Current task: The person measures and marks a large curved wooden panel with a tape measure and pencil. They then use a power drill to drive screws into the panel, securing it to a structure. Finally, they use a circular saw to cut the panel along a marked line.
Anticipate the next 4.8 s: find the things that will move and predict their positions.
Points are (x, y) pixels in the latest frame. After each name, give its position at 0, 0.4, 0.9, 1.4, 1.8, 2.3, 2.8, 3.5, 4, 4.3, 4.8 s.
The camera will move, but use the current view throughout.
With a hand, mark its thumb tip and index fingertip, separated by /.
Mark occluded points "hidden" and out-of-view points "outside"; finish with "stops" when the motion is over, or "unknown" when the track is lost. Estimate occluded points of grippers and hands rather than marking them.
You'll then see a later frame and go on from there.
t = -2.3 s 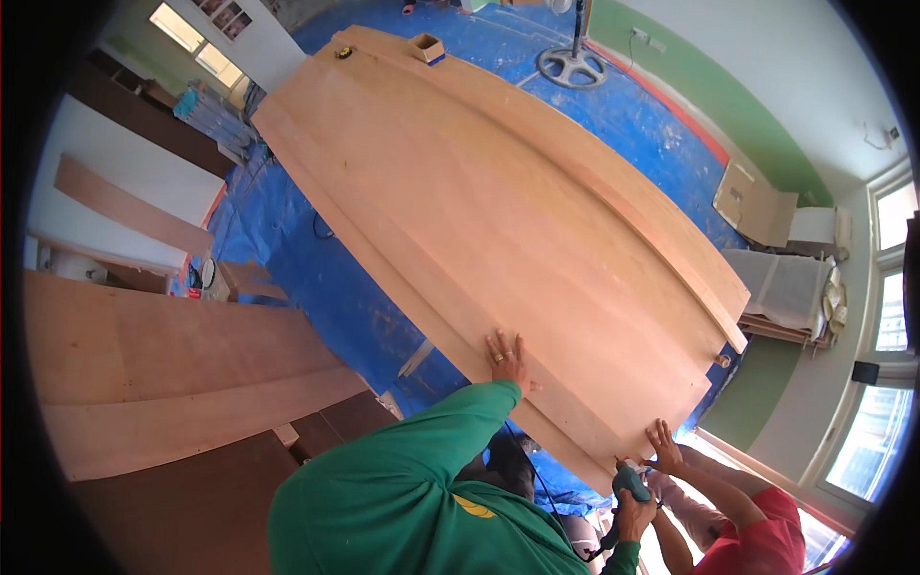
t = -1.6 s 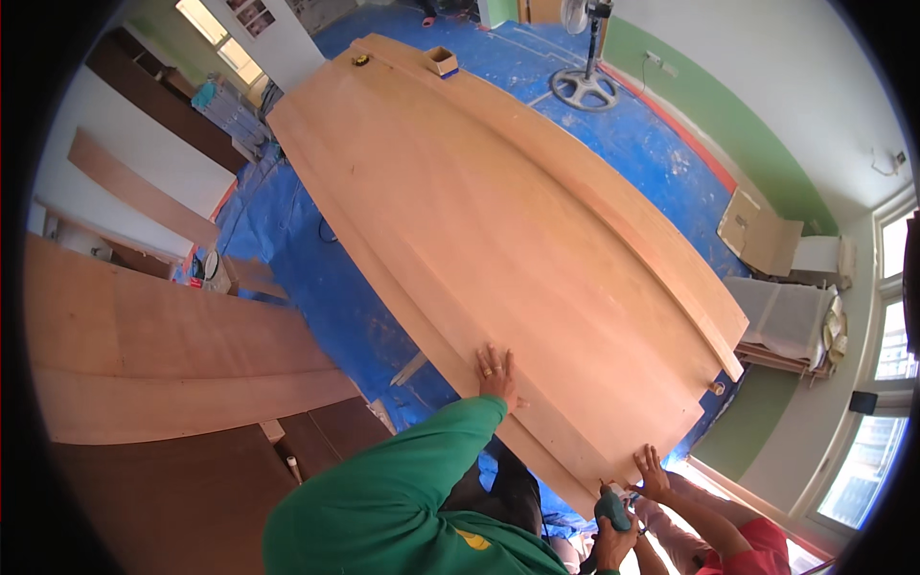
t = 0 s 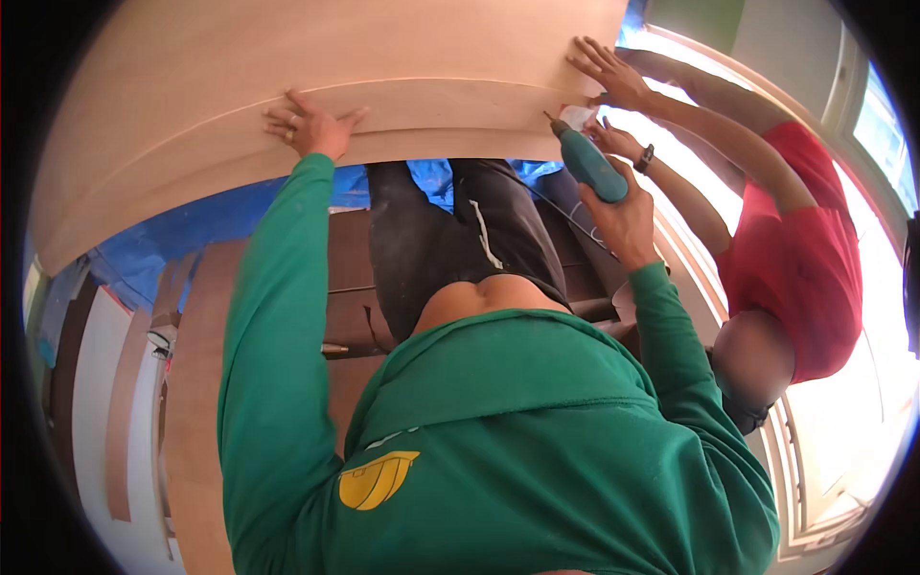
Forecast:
teal power drill: (588, 161) (585, 161) (581, 157) (567, 145) (529, 189) (430, 269) (332, 275) (212, 298) (169, 306) (180, 316) (146, 308)
left hand: (367, 112)/(289, 93) (361, 110)/(281, 92) (356, 113)/(281, 95) (347, 99)/(273, 83) (335, 89)/(263, 74) (285, 176)/(270, 172) (111, 199)/(118, 201) (90, 170)/(97, 169) (168, 242)/(173, 235) (163, 250)/(169, 245) (141, 235)/(143, 229)
right hand: (583, 187)/(603, 165) (579, 188)/(600, 160) (575, 183)/(593, 155) (564, 173)/(577, 149) (511, 217)/(543, 188) (442, 298)/(445, 257) (329, 305)/(351, 268) (221, 333)/(214, 291) (188, 332)/(163, 296) (205, 337)/(175, 308) (162, 326)/(141, 297)

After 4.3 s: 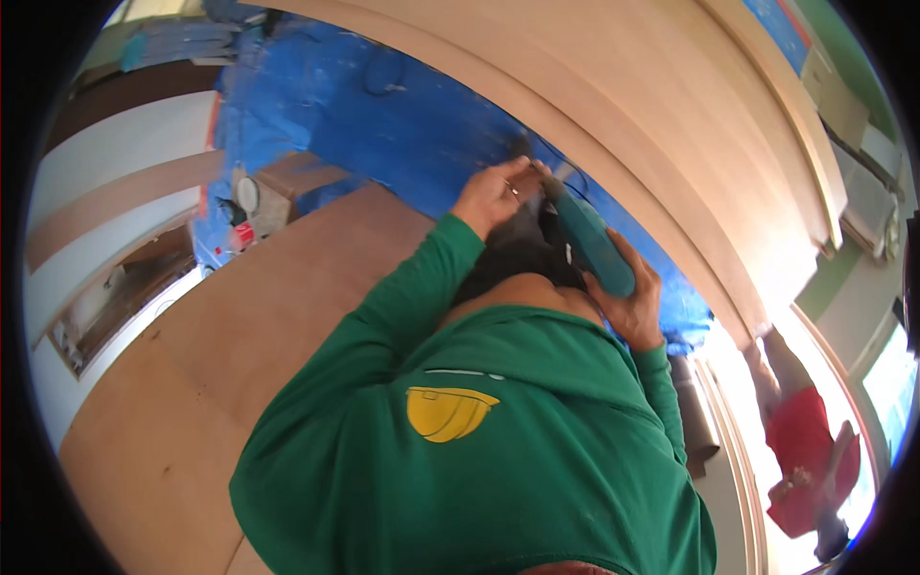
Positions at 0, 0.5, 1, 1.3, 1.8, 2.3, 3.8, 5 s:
teal power drill: (588, 237) (547, 180) (456, 63) (458, 50) (456, 39) (453, 41) (460, 34) (467, 38)
small dark screw: hidden hidden (476, 57) (478, 52) (475, 51) (474, 53) outside hidden
left hand: (521, 158)/(532, 162) (504, 116)/(509, 116) (478, 63)/(486, 66) (483, 61)/(489, 65) (485, 64)/(485, 72) (482, 59)/(489, 68) (415, 22)/outside (422, 16)/outside
right hand: (591, 280)/(611, 232) (542, 215)/(569, 172) (441, 85)/(476, 61) (441, 64)/(476, 47) (441, 49)/(475, 41) (437, 53)/(472, 38) (444, 44)/(477, 34) (466, 52)/(479, 32)

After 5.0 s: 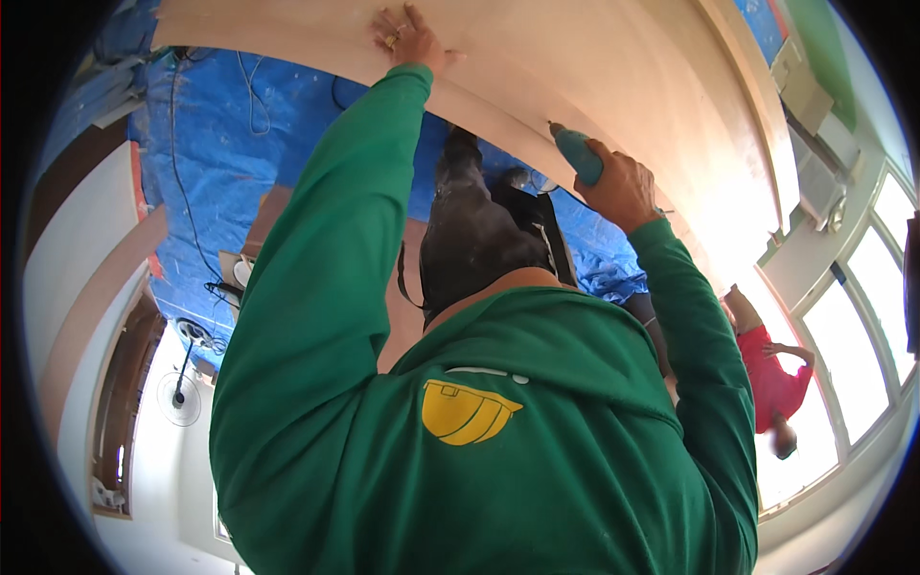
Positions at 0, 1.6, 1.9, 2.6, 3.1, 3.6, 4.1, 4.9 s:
teal power drill: (578, 152) hidden hidden hidden (82, 227) (121, 164) (128, 160) (172, 273)
right hand: (583, 179)/(588, 145) (429, 210)/(443, 187) (420, 184)/(436, 165) (362, 237)/(371, 238) (287, 122)/(303, 109) (140, 217)/(162, 181) (128, 202)/(145, 151) (150, 276)/(180, 275)

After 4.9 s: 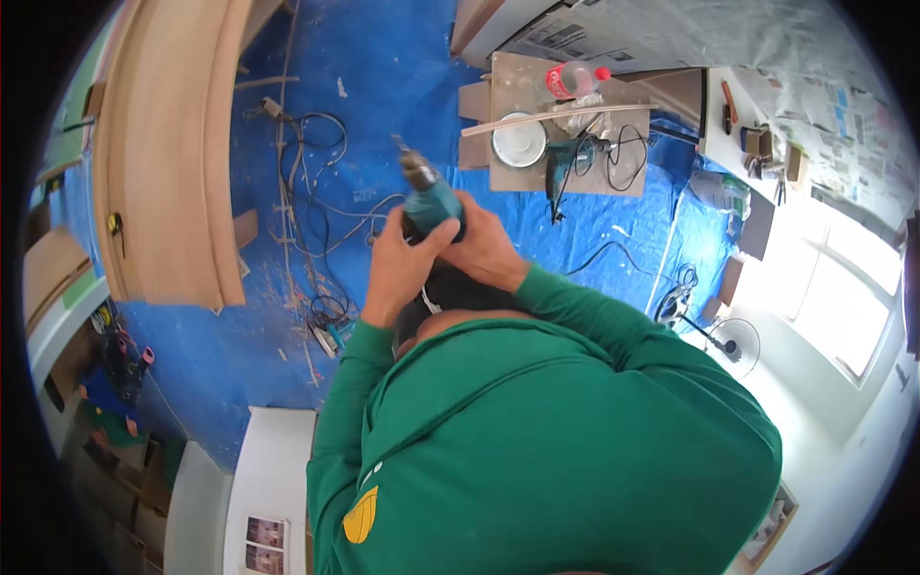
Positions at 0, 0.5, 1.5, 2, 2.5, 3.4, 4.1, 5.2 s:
teal power drill: (430, 204) (575, 168) hidden hidden hidden hidden hidden hidden
teal and silver circular saw: (331, 333) (331, 333) (331, 333) (331, 333) (330, 328) (319, 274) outside outside
left hand: (443, 222)/(414, 205) (368, 347)/(368, 359) (375, 445)/(346, 387) (407, 371)/(403, 379) (438, 368)/(437, 376) (439, 372)/(445, 373) (336, 305)/(338, 309) unknown
right hand: (428, 245)/(444, 196) (577, 153)/(583, 156) (542, 193)/(545, 180) (400, 290)/(390, 279) (350, 329)/(343, 333) (311, 273)/(317, 240) outside outside

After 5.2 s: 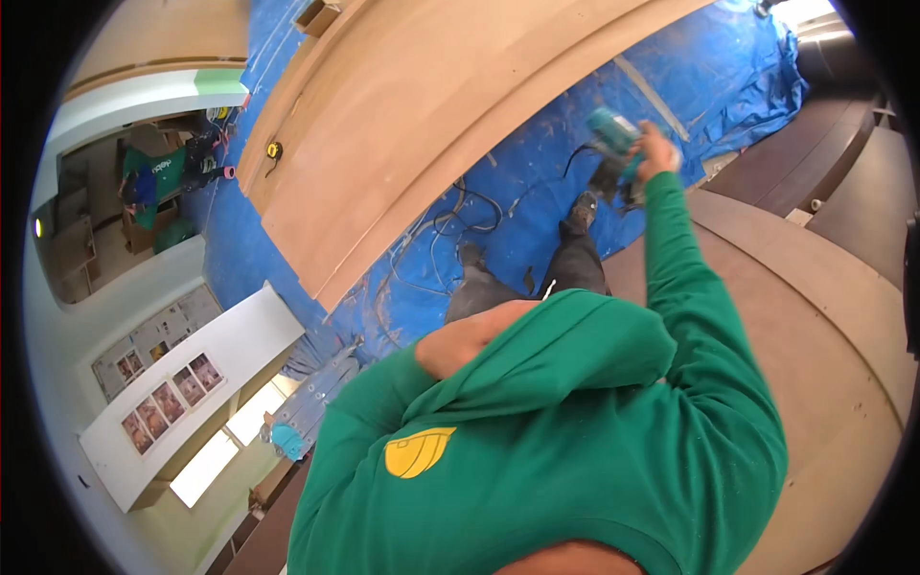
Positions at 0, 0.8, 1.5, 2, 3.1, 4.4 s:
teal and silver circular saw: (620, 151) (717, 151) (741, 120) (745, 68) hidden hidden
left hand: (529, 355)/(564, 305) (389, 515)/(462, 538) (740, 199)/(735, 205) (755, 126)/(753, 120) (745, 64)/(727, 68) unknown
right hand: (645, 118)/(637, 129) (738, 118)/(736, 131) (741, 124)/(734, 107) (743, 65)/(740, 63) unknown

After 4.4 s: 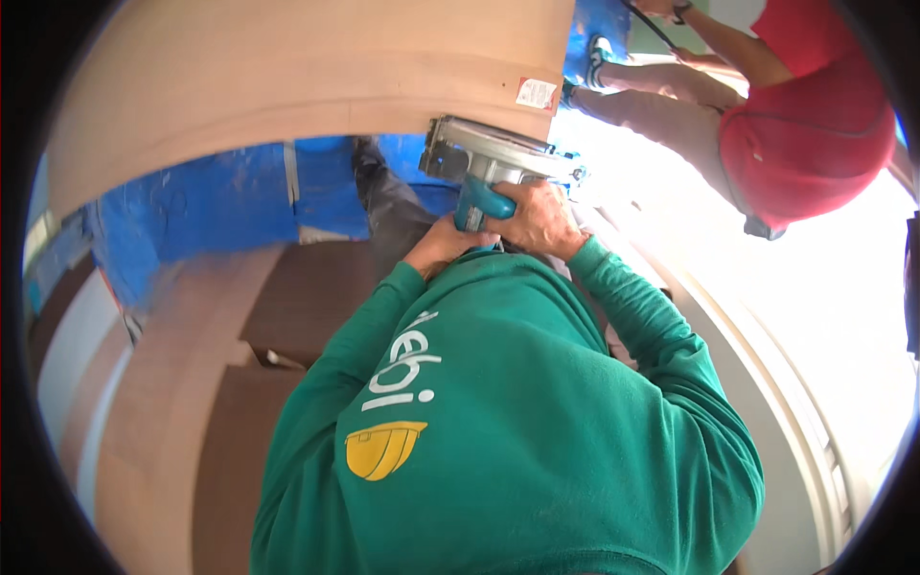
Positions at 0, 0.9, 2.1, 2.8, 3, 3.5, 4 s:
teal and silver circular saw: (496, 170) (556, 183) stops
left hand: (495, 239)/(490, 220) (561, 244)/(545, 224) (549, 237)/(539, 226) (530, 241)/(521, 227) stops
right hand: (489, 223)/(496, 199) (565, 241)/(564, 211) (565, 245)/(565, 217) (555, 241)/(560, 223) stops

